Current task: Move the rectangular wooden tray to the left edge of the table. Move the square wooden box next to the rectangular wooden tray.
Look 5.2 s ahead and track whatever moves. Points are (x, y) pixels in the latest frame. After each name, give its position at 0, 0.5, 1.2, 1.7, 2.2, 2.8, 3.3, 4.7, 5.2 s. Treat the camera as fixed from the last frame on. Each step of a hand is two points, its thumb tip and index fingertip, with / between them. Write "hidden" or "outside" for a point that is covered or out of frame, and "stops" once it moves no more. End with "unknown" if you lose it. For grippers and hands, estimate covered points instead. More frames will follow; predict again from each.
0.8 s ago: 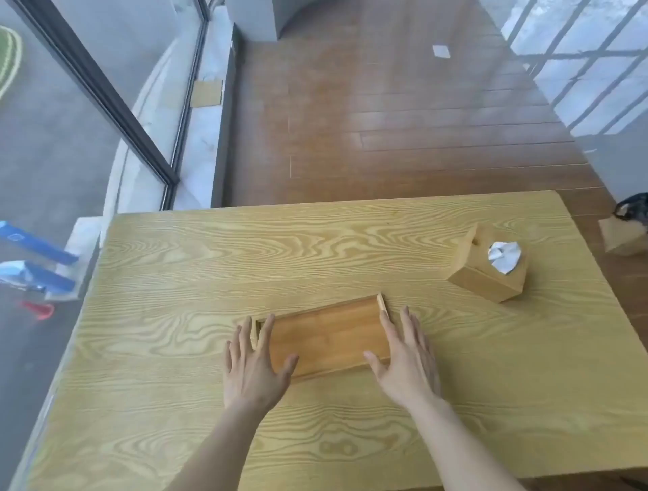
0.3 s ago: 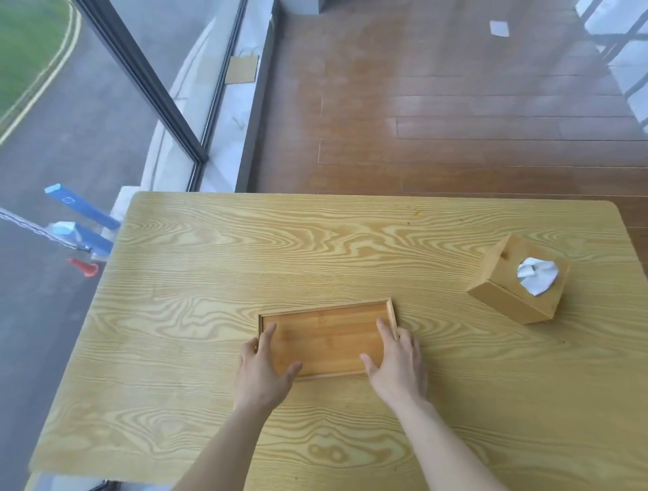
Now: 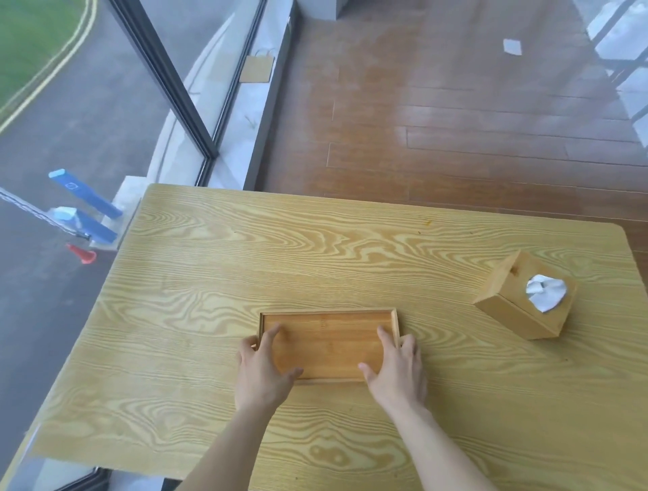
rectangular wooden tray: (329, 345) (246, 333) (131, 328) (122, 321) (128, 316) (125, 314) (132, 302) stops
left hand: (300, 367)/(278, 324) (217, 363)/(188, 325) (122, 374)/(84, 366) (111, 366)/(77, 357) (128, 349)/(102, 328) (123, 344)/(95, 325) (98, 327)/(73, 302) (488, 308)/(458, 242) (541, 307)/(475, 272)
right hand: (361, 362)/(383, 324) (278, 344)/(295, 302) (135, 291)/(151, 271) (120, 309)/(127, 283) (135, 328)/(136, 292) (133, 323)/(132, 289) (106, 303)/(124, 248) (544, 311)/(600, 280) (576, 282)/(597, 262)

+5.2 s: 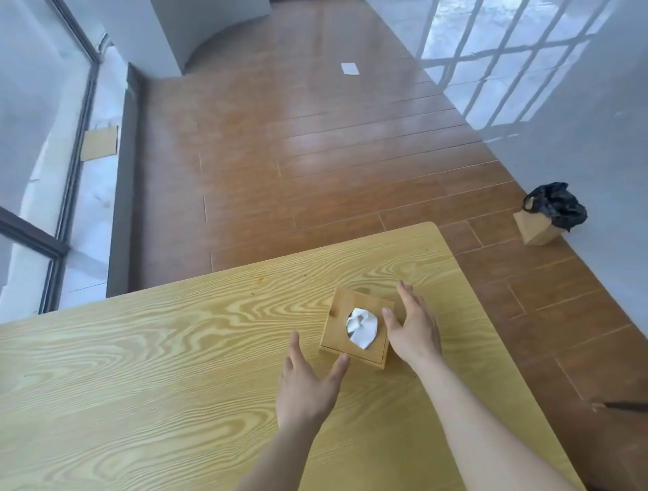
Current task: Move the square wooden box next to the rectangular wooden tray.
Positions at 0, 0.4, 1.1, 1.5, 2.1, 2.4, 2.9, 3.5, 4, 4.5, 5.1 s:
square wooden tissue box: (357, 328) (339, 334) (309, 339) (234, 337) outside outside outside outside outside outside outside
left hand: (348, 354)/(294, 331) (320, 343)/(299, 338) (285, 359)/(280, 340) (194, 360)/(192, 340) outside outside outside outside outside outside outside
right hand: (383, 308)/(399, 278) (361, 330)/(369, 325) (334, 353)/(341, 329) (256, 355)/(276, 319) outside/(15, 372) outside outside outside outside outside outside

